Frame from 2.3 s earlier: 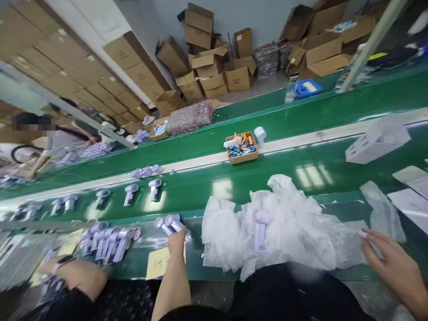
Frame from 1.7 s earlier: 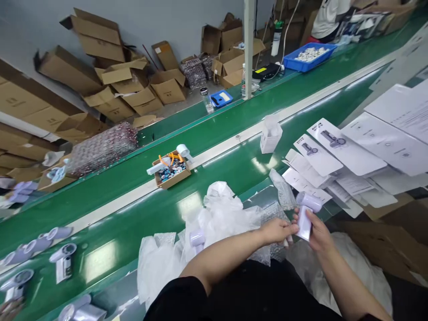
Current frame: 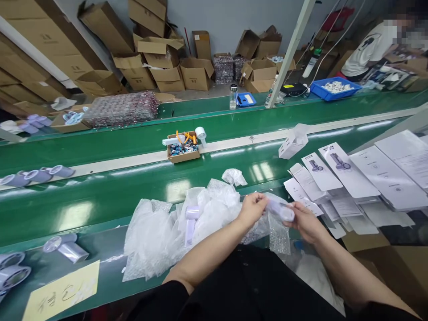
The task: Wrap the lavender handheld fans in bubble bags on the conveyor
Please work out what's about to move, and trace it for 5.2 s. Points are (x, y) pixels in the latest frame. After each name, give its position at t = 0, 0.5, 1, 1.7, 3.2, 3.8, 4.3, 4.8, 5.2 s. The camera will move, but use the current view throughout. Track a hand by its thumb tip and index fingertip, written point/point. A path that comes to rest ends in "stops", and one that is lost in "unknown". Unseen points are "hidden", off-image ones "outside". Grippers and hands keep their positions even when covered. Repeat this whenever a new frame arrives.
lavender handheld fan: (279, 210) (265, 204) (234, 200) (225, 204) (262, 188) hidden hidden hidden hidden
clear bubble bag: (278, 223) (269, 208) (236, 200) (228, 204) (262, 188) hidden hidden hidden hidden
white product box: (348, 171) (348, 171) (348, 171) (349, 168) hidden (255, 176) (233, 146) (251, 144) (251, 144)
flat white product box: hidden hidden hidden hidden (294, 174) (294, 174) (291, 172) (316, 190) (324, 195)
left hand: (272, 203)/(272, 207) (259, 200)/(260, 197) (220, 194)/(219, 194) (228, 197)/(225, 198) (253, 185)/(255, 182) (252, 193)/(254, 194) (235, 157)/(236, 157) unknown
right hand: (285, 207)/(291, 213) (290, 211)/(291, 203) (257, 225)/(253, 221) (339, 196)/(327, 184) (268, 178)/(267, 182) (280, 178)/(276, 177) (290, 159)/(296, 154) (346, 212)/(343, 200) (315, 234)/(313, 227)

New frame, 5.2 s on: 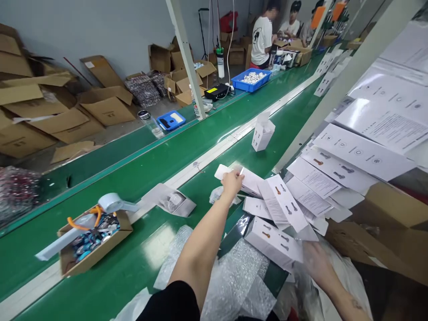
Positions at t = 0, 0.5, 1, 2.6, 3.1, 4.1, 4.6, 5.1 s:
crumpled bubble bag: (219, 195) (225, 192) (230, 189) (196, 227) hidden hidden hidden hidden
flat white product box: (242, 178) (247, 191) (276, 223) hidden hidden hidden hidden hidden
left hand: (242, 176)/(240, 176) (242, 192)/(241, 192) (231, 202)/(233, 194) outside outside outside outside unknown
right hand: (307, 254)/(301, 246) (333, 220)/(327, 214) (327, 253)/(327, 247) (183, 242)/(197, 216) unknown

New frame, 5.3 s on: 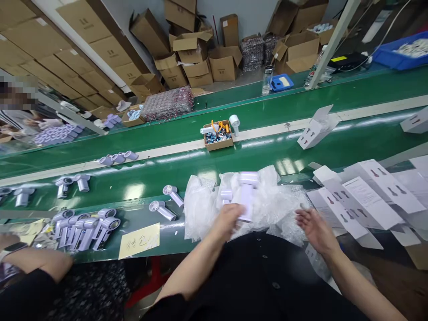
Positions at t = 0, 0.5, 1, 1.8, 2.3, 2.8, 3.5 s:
lavender handheld fan: (247, 194) (337, 232) (301, 236) (302, 232) (312, 234) (326, 237) hidden
clear bubble bag: hidden (289, 211) (282, 219) (284, 220) (292, 217) (320, 243) (294, 207)
white product box: hidden hidden hidden hidden hidden (377, 194) (384, 178)
left hand: (243, 208)/(241, 218) (263, 210)/(268, 207) (277, 203)/(280, 204) (289, 203)/(283, 204) (285, 213)/(291, 208) (308, 223)/(311, 225) (284, 204)/(289, 205)
right hand: (311, 210)/(305, 209) (336, 226)/(329, 220) (297, 226)/(290, 216) (305, 229)/(296, 217) (306, 221)/(303, 215) (319, 221)/(323, 225) (347, 169)/(348, 173)

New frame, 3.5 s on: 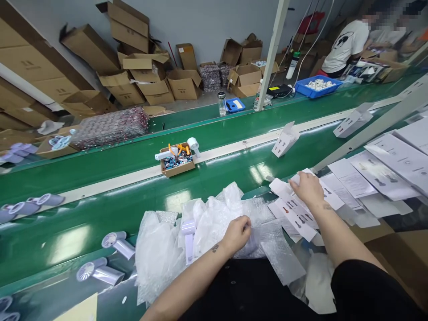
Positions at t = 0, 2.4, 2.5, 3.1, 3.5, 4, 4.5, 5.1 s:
white product box: (314, 189) (251, 149) (234, 169) stops
lavender handheld fan: (118, 243) (118, 243) (118, 243) (118, 243) (118, 240) (223, 220) (235, 210) (243, 207)
clear bubble bag: hidden (274, 238) (271, 220) (236, 232) (237, 235) (242, 233) (250, 235) (254, 240)
left hand: (246, 230)/(252, 229) (270, 239)/(273, 242) (256, 209)/(256, 208) (100, 261)/(101, 262) (119, 244)/(125, 247) (215, 247)/(215, 234) (227, 238)/(227, 226) (250, 233)/(247, 224)
right hand: (290, 185)/(292, 187) (256, 172)/(256, 159) (276, 195)/(273, 183) (235, 208)/(239, 211) (233, 223)/(236, 206) (242, 202)/(240, 205) (245, 200)/(240, 198) (241, 201)/(244, 195)

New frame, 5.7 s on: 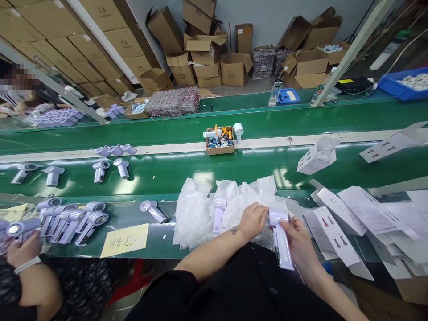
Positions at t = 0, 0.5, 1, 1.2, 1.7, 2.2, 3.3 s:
lavender handheld fan: (282, 236) (303, 260) (285, 244) (284, 251) (285, 257) (301, 254) (282, 217)
clear bubble bag: (271, 230) (291, 247) (295, 229) (292, 233) (289, 246) (305, 254) (299, 218)
left hand: (267, 213)/(269, 212) (286, 242)/(287, 241) (285, 230)/(284, 228) (280, 237)/(285, 234) (278, 240)/(280, 244) (290, 236)/(293, 238) (279, 209)/(278, 204)
right hand: (281, 221)/(283, 212) (300, 231)/(298, 232) (301, 228)/(301, 225) (302, 232)/(302, 235) (303, 250)/(305, 260) (319, 256)/(330, 272) (379, 247)/(380, 246)

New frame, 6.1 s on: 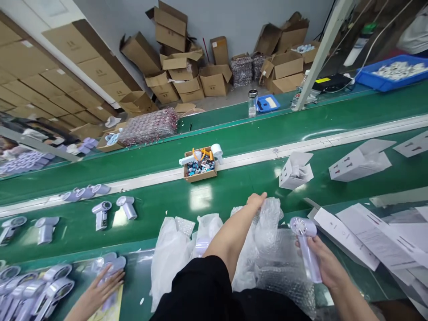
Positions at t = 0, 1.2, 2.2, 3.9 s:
lavender handheld fan: (307, 245) (289, 304) outside (251, 258)
clear bubble bag: (267, 223) (265, 278) (283, 294) (249, 254)
left hand: (267, 196)/(264, 198) (264, 264)/(266, 266) (278, 306)/(284, 299) (234, 242)/(230, 239)
right hand: (306, 237)/(304, 232) (284, 307)/(279, 278) (282, 294)/(288, 287) (406, 272)/(408, 272)

